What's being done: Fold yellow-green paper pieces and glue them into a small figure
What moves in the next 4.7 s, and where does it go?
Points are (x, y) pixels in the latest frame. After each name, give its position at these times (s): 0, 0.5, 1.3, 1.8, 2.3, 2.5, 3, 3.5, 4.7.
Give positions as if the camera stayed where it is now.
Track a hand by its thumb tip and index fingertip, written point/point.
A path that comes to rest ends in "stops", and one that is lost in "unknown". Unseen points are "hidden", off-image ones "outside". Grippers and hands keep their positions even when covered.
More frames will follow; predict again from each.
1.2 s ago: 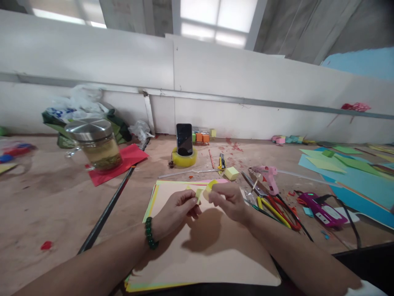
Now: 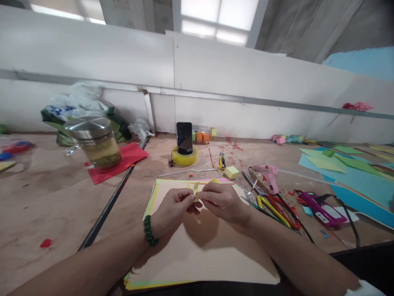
small folded yellow-green paper strip: (196, 193) (198, 192) (198, 188) (198, 197) (212, 213) (214, 207) (215, 212) (216, 222) (217, 221)
left hand: (203, 195)/(200, 207) (204, 192)/(199, 205) (202, 192)/(198, 196) (197, 204)/(196, 206) (212, 215)/(210, 213) (213, 213)/(209, 217) (215, 221)/(216, 219) (219, 229)/(216, 233) (219, 234)/(219, 232)
right hand: (202, 197)/(195, 201) (199, 193)/(201, 193) (209, 183)/(203, 186) (201, 198)/(202, 198) (214, 215)/(214, 214) (229, 210)/(222, 202) (221, 218)/(214, 216) (224, 225)/(216, 230) (226, 229)/(215, 224)

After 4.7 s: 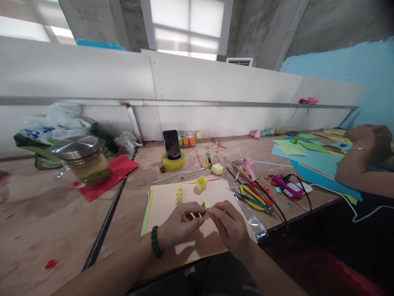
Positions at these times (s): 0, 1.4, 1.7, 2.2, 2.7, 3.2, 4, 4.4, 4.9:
small folded yellow-green paper strip: (206, 210) (206, 212) (206, 212) (205, 203) (199, 195) (200, 202) stops
left hand: (208, 219)/(209, 219) (183, 187)/(185, 182) (197, 203)/(196, 196) (205, 206)/(205, 204) (200, 198)/(200, 194) (204, 205)/(206, 198) (205, 200)/(207, 199) (206, 205)/(211, 201) (202, 201)/(200, 185)
right hand: (213, 214)/(205, 212) (236, 201)/(229, 199) (235, 203)/(230, 206) (213, 201)/(205, 198) (202, 202)/(204, 200) (203, 199)/(202, 205) (202, 200)/(203, 205) (201, 198)/(205, 204) (199, 204)/(202, 201)

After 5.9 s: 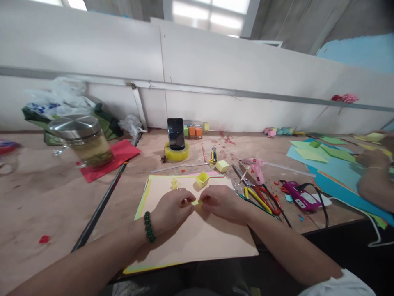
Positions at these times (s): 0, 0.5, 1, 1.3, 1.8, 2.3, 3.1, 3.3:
accordion-folded yellow-green paper strip: (174, 184) (174, 184) (174, 184) (174, 188) (199, 191) (213, 200) (215, 161) (192, 140)
left hand: (189, 206)/(195, 203) (177, 172)/(181, 174) unknown
right hand: (205, 204)/(202, 202) (215, 186)/(219, 194) (212, 184)/(217, 192) (213, 176)/(213, 178) (197, 204)/(199, 188) (203, 209)/(202, 204) (218, 181)/(214, 170) (217, 164)/(218, 155)

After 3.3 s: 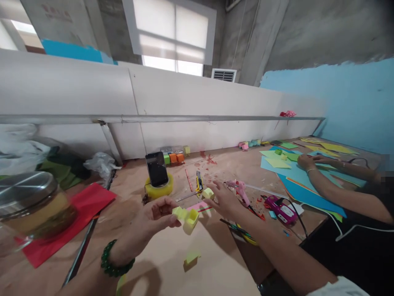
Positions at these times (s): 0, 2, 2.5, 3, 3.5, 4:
accordion-folded yellow-green paper strip: (180, 214) (198, 207) (183, 207) (182, 210) (184, 208) (185, 209)
light pink hot glue gun: (239, 189) hidden hidden (228, 228) stops
left hand: (182, 215)/(178, 208) (189, 221)/(188, 215) (188, 219)/(186, 210) (189, 219)/(187, 212) stops

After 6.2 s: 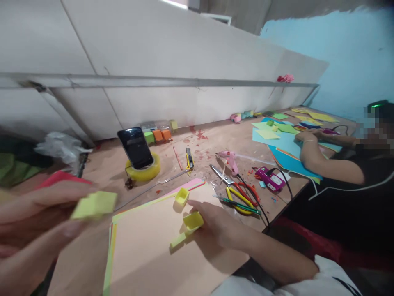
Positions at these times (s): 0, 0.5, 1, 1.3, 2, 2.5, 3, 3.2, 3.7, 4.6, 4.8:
accordion-folded yellow-green paper strip: hidden (173, 215) (180, 217) (181, 220) (187, 226) (190, 225) (191, 226) (191, 227) (189, 229) (189, 226) (189, 225)
thin wooden stick: (223, 172) (223, 172) (219, 177) (217, 179) (248, 222) (230, 224) (220, 228) (215, 229) (212, 228) (217, 213) (216, 216)

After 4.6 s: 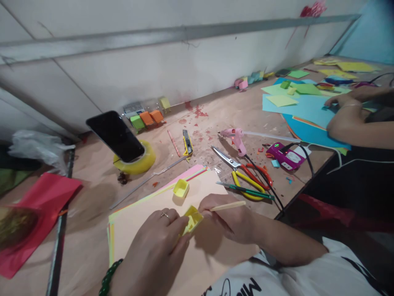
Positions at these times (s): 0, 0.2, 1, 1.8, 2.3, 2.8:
square yellow-green paper box: (193, 219) (193, 219) (191, 228) stops
thin wooden stick: (222, 207) (220, 211) (218, 183) (219, 193) (225, 182) (208, 176)
left hand: (185, 228)/(187, 237) (184, 229)/(187, 236) (189, 224)/(188, 210) (172, 217)/(175, 231) (140, 201)/(139, 218) (171, 231)/(185, 215)
right hand: (208, 216)/(200, 219) (207, 215)/(200, 217) (222, 173)/(217, 180) (220, 190)/(215, 193) (228, 176)/(222, 181) (208, 184)/(210, 183)

